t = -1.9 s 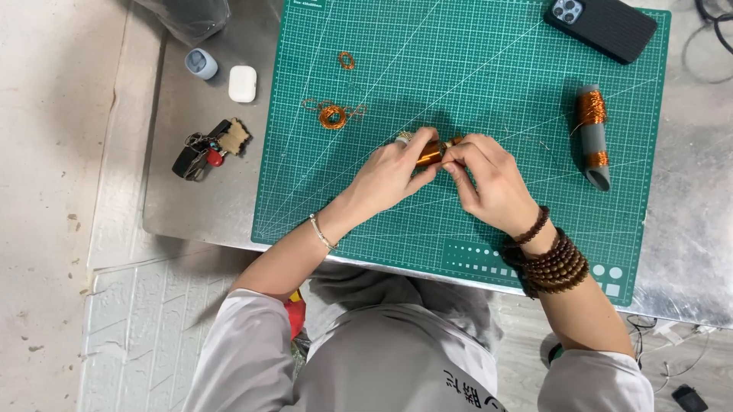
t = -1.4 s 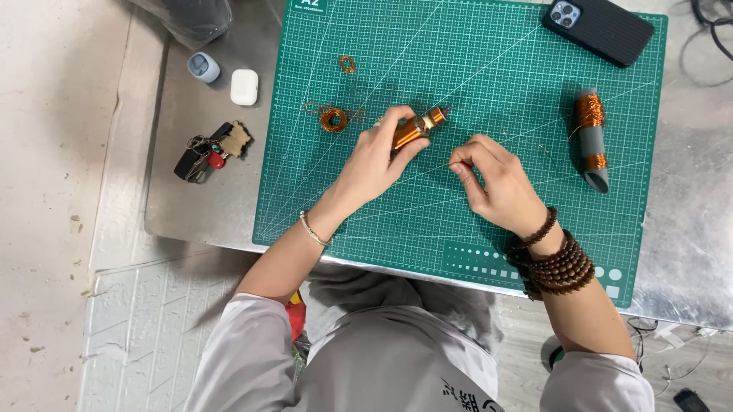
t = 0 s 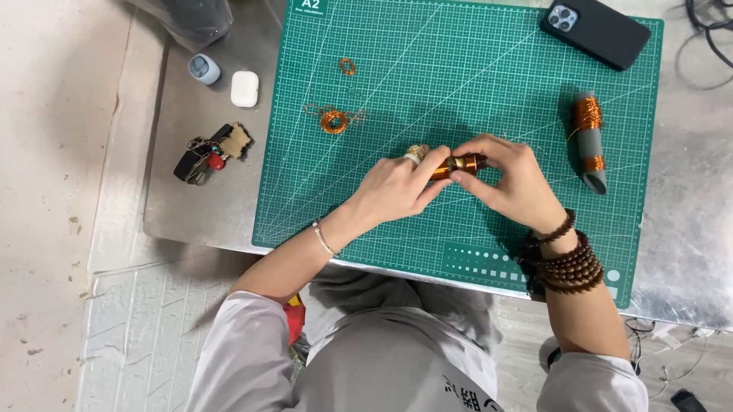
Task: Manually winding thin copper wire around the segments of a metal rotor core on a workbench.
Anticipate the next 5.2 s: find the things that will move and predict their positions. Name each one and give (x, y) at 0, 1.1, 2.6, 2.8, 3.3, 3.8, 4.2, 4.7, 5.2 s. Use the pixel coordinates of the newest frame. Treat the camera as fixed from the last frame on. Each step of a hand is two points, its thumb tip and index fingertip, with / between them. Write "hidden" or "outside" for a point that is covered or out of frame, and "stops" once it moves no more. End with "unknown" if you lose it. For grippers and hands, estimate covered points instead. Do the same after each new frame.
copper-wound metal rotor: (439, 168) (440, 166) (438, 165) (439, 165) (437, 163) (424, 146) stops
left hand: (446, 183)/(449, 153) (444, 178)/(449, 151) (441, 179)/(445, 149) (443, 179)/(448, 150) (446, 176)/(448, 149) (432, 149)/(434, 135) (428, 142)/(440, 135) (425, 139)/(432, 144) (427, 140)/(434, 142)
right hand: (455, 175)/(452, 155) (447, 177)/(447, 152) (444, 174)/(448, 152) (445, 174)/(448, 152) (450, 165)/(453, 147) (454, 157)/(447, 148) (457, 159)/(448, 151) (454, 162)/(438, 155) (447, 164)/(439, 152)

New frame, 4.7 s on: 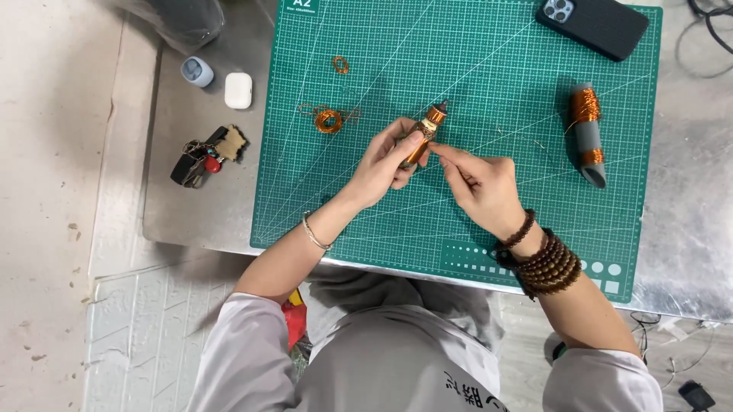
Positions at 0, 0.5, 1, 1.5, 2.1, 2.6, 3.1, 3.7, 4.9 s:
left hand: (420, 135)/(427, 140) (422, 136)/(429, 138) (411, 129)/(425, 134) (410, 126)/(433, 125) (408, 129)/(428, 127) (412, 131)/(433, 131) (410, 131)/(433, 130) (410, 132)/(433, 129) (428, 157)/(440, 147)
right hand: (448, 158)/(433, 151) (442, 160)/(433, 148) (449, 153)/(442, 149) (450, 161)/(443, 154) (431, 162)/(431, 130) (437, 155)/(428, 140) (443, 149)/(427, 144) (441, 149)/(426, 143) (441, 159)/(430, 162)

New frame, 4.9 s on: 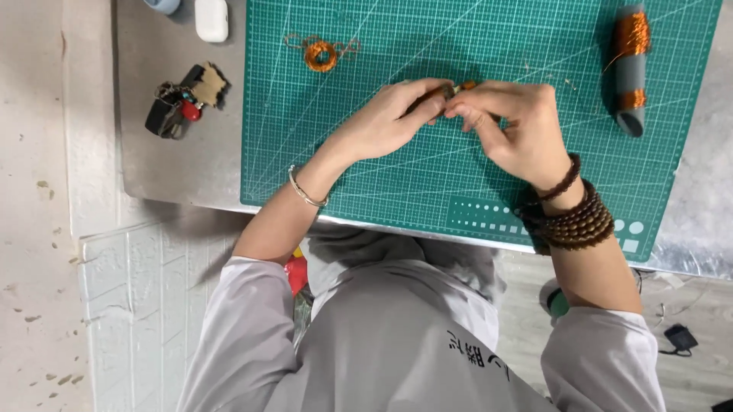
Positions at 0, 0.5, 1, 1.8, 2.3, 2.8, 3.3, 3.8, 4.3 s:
copper-wound metal rotor: (433, 97) (438, 118) (443, 133) (436, 113) (428, 85) (430, 87) (432, 84) (430, 86) (428, 97)
left hand: (441, 101)/(456, 88) (459, 129)/(441, 123) (455, 149)/(448, 124) (453, 132)/(452, 93) (439, 85)/(442, 74) (447, 90)/(444, 75) (447, 85)/(447, 72) (445, 86)/(446, 67) (443, 105)/(446, 89)
right hand: (458, 103)/(445, 107) (458, 96)/(448, 104) (465, 92)/(458, 93) (468, 95)/(463, 98) (468, 94)/(461, 98) (461, 97)/(462, 100) (461, 88)/(458, 94) (465, 82)/(453, 95) (515, 49)/(500, 65)

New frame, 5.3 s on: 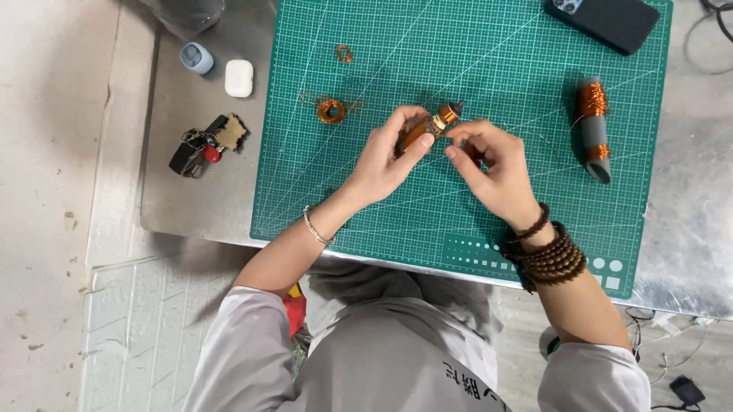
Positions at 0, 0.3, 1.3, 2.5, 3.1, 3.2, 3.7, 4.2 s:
copper-wound metal rotor: (418, 135) (415, 132) (416, 133) (434, 154) (436, 159) (437, 158) (410, 139) (410, 132)
left hand: (430, 140)/(432, 123) (424, 132)/(428, 119) (424, 131)/(429, 119) (446, 168)/(446, 136) (446, 173)/(448, 144) (447, 175)/(448, 146) (426, 144)/(424, 117) (422, 134)/(428, 121)
right hand: (448, 148)/(446, 133) (443, 143)/(437, 135) (446, 142)/(437, 135) (444, 159)/(446, 132) (444, 161)/(444, 139) (446, 154)/(439, 141) (449, 154)/(433, 151) (450, 152)/(436, 155)

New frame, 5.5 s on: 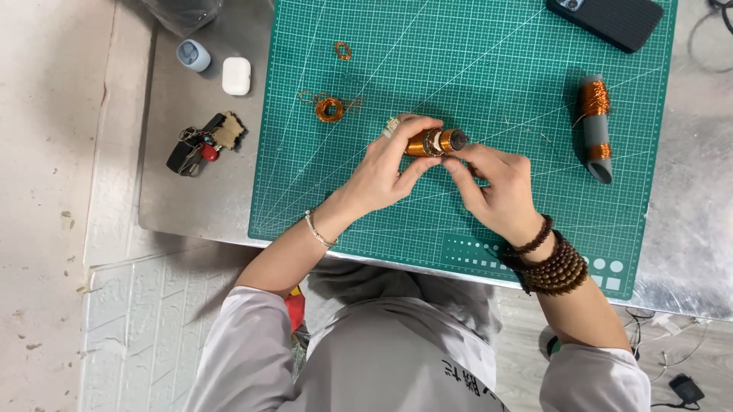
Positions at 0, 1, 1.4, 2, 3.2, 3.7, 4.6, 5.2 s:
copper-wound metal rotor: (418, 143) (414, 141) (433, 159) (440, 152) (443, 132) (442, 130) (432, 132) (441, 124)
left hand: (435, 158)/(437, 123) (432, 155)/(430, 119) (441, 164)/(449, 141) (441, 155)/(456, 144) (442, 149)/(455, 118) (455, 161)/(460, 120) (443, 149)/(442, 121) (450, 156)/(459, 125)
right hand: (450, 159)/(440, 153) (441, 169)/(431, 164) (469, 157)/(460, 147) (448, 160)/(439, 147) (460, 149)/(451, 124) (463, 145)/(453, 128) (448, 145)/(438, 123) (447, 145)/(461, 117)

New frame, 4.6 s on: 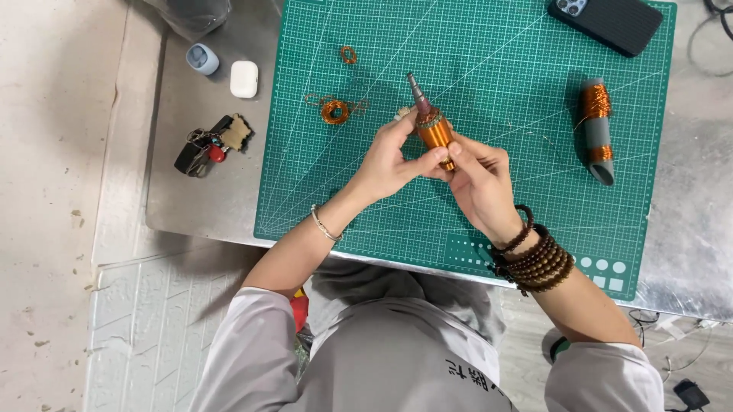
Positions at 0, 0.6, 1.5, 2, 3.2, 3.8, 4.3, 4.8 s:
copper-wound metal rotor: (435, 133) (444, 125) (429, 131) (426, 131) (428, 119) (430, 122) stops
left hand: (446, 149)/(446, 122) (453, 156)/(462, 126) (442, 150)/(447, 146) (441, 152)/(447, 127) (426, 138)/(441, 95) (425, 144)/(443, 111) stops
right hand: (451, 145)/(442, 124) (450, 145)/(464, 118) (438, 150)/(448, 129) (468, 139)/(455, 123) (483, 130)/(474, 138) (481, 130)/(471, 136) stops

